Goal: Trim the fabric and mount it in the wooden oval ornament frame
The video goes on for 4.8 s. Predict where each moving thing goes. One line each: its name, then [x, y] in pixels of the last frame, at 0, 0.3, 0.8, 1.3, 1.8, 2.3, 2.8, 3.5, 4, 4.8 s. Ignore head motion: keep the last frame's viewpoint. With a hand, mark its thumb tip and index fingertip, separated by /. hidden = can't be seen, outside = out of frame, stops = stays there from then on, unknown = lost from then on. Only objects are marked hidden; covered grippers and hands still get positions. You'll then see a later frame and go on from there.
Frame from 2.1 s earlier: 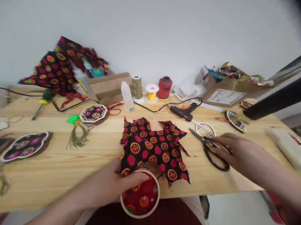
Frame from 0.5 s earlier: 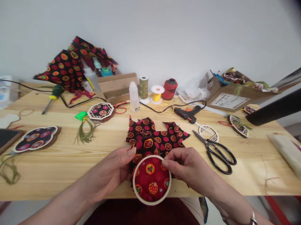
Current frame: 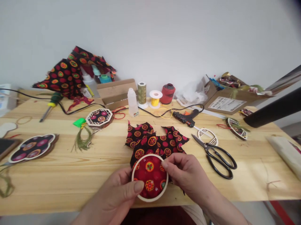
round wooden frame with red patterned fabric: [150, 178] [148, 176] [147, 178] [141, 177] [142, 176] [142, 183] [142, 188] [145, 196] [145, 197] [145, 199]
black fabric piece with red and orange circles: [154, 142] [155, 143] [156, 144] [157, 149] [159, 150] [160, 150] [159, 150] [158, 150] [158, 151] [157, 153]
black scissors: [214, 154] [214, 154] [214, 154] [214, 154] [213, 156] [210, 195] [195, 199] [193, 201] [189, 198] [191, 197]
left hand: [149, 179]/[155, 166] [153, 178]/[154, 164] [152, 170]/[151, 170] [148, 167]/[149, 162] [149, 168]/[147, 168] [148, 177]/[145, 177] [146, 180]/[146, 178] [151, 187]/[153, 181] [151, 187]/[154, 182] [152, 192]/[156, 181]
right hand: [160, 161]/[166, 172] [160, 162]/[164, 172] [160, 165]/[163, 177] [200, 149]/[194, 146] [223, 162]/[216, 154] [210, 222]/[196, 198] [186, 215]/[186, 218] [190, 224]/[188, 220] [186, 224]/[192, 220] [191, 221]/[192, 222]

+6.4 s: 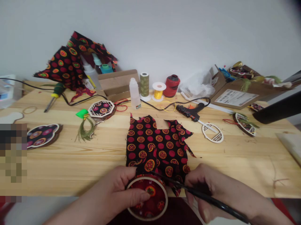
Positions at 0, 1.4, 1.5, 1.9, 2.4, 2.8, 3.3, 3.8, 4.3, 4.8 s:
round wooden frame with red patterned fabric: [147, 199] [149, 203] [149, 203] [150, 205] [149, 204] [148, 204] [149, 207] [149, 210] [149, 213] [150, 215]
left hand: [153, 197]/[164, 186] [156, 201]/[166, 195] [156, 202]/[168, 195] [155, 205]/[169, 196] [156, 203]/[169, 195] [153, 205]/[168, 201] [152, 209]/[167, 197] [151, 213]/[162, 202] [150, 215]/[161, 200] [152, 219]/[157, 208]
right hand: [193, 220]/[196, 213] [193, 213]/[202, 216] [193, 212]/[203, 214] outside/[208, 207] [197, 218]/[209, 210] [195, 216]/[204, 218] [202, 221]/[210, 211] [201, 218]/[205, 209] [197, 218]/[205, 216] [203, 216]/[208, 213]

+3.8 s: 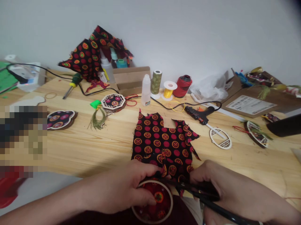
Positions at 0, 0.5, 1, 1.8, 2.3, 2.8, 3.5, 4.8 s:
round wooden frame with red patterned fabric: [152, 201] [152, 204] [152, 206] [152, 206] [150, 203] [139, 184] [150, 175] [164, 174]
black fabric piece with red and orange circles: [163, 144] [163, 144] [163, 145] [163, 144] [162, 149] [158, 127] [161, 119] [162, 121]
black scissors: [200, 193] [199, 193] [200, 195] [198, 194] [206, 166] [173, 146] [195, 132] [189, 152]
left hand: [154, 204]/[165, 196] [153, 205]/[164, 194] [154, 210]/[160, 201] [153, 209]/[162, 199] [149, 203]/[168, 165] [137, 186]/[153, 153] [154, 172]/[160, 140] [167, 160]/[167, 140]
right hand: [202, 218]/[207, 211] [198, 217]/[207, 216] [204, 216]/[210, 214] [197, 209]/[203, 212] [191, 187]/[201, 181] [164, 161]/[166, 147] [175, 142]/[182, 138] [172, 161]/[184, 159]

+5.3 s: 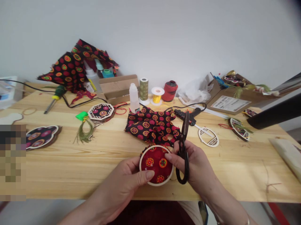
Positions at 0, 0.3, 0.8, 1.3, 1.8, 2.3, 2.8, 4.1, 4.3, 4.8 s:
round wooden frame with red patterned fabric: [156, 166] [155, 165] [153, 165] [152, 167] [149, 173] [150, 177] [151, 180] [151, 182] [151, 183] [151, 186]
black scissors: [183, 148] [184, 149] [181, 151] [182, 154] [204, 165] [194, 188] stops
left hand: [157, 170]/[162, 156] [158, 169]/[160, 152] [156, 162]/[159, 154] [157, 162]/[159, 156] [155, 170]/[156, 165] [154, 175]/[156, 168] [152, 178]/[156, 171] [155, 182]/[160, 172] [152, 183]/[160, 171] [153, 185]/[161, 169]
right hand: [166, 156]/[176, 154] [166, 154]/[177, 155] [163, 155]/[173, 157] [163, 158]/[173, 160] [199, 175]/[187, 167] [193, 204]/[194, 196] [196, 205]/[201, 202] [191, 211]/[204, 216] [199, 214]/[202, 214] [202, 219]/[203, 204]

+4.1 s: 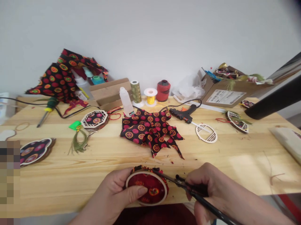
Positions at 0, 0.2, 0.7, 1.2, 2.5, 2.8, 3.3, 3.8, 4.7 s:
round wooden frame with red patterned fabric: [147, 188] [147, 189] [146, 192] [147, 194] [147, 194] [146, 192] [146, 192] [147, 190] [149, 194]
black scissors: [193, 190] [193, 189] [191, 190] [190, 190] [192, 191] [191, 190] [188, 187] [188, 186] [189, 189]
left hand: [150, 188]/[155, 176] [148, 189]/[155, 175] [148, 191]/[157, 173] [149, 193]/[157, 179] [149, 195]/[158, 184] [149, 194]/[157, 180] [148, 192]/[156, 179] [149, 193]/[160, 181] [154, 197]/[168, 182]
right hand: [191, 215]/[204, 219] [200, 217]/[202, 216] [202, 221]/[203, 205] outside/[206, 216] [202, 217]/[203, 208] [204, 221]/[207, 208] [195, 217]/[199, 209] [189, 206]/[196, 205] [193, 209]/[197, 203]

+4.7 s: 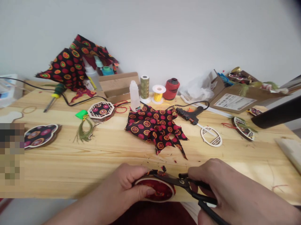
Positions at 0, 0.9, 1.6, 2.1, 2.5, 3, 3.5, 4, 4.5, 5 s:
round wooden frame with red patterned fabric: [154, 189] [155, 196] [155, 199] [156, 200] [156, 203] [156, 204] [157, 207] [155, 204] stops
black scissors: [194, 189] [196, 191] [197, 196] [196, 196] [197, 196] [196, 197] [193, 196] [196, 196] [193, 196] [194, 195]
left hand: [159, 193]/[173, 180] [156, 197]/[173, 186] [156, 196]/[170, 165] [155, 198]/[167, 164] [155, 200]/[165, 163] [154, 200]/[165, 162] [155, 202]/[165, 163] [154, 201]/[165, 162] [154, 201]/[164, 162] [154, 198]/[162, 158]
right hand: [197, 209]/[201, 203] [209, 202]/[213, 207] outside/[211, 211] [205, 209]/[212, 216] [210, 208]/[215, 215] outside/[209, 211] [203, 212]/[207, 208] outside/[209, 210] [207, 213]/[209, 215] [207, 209]/[212, 215]

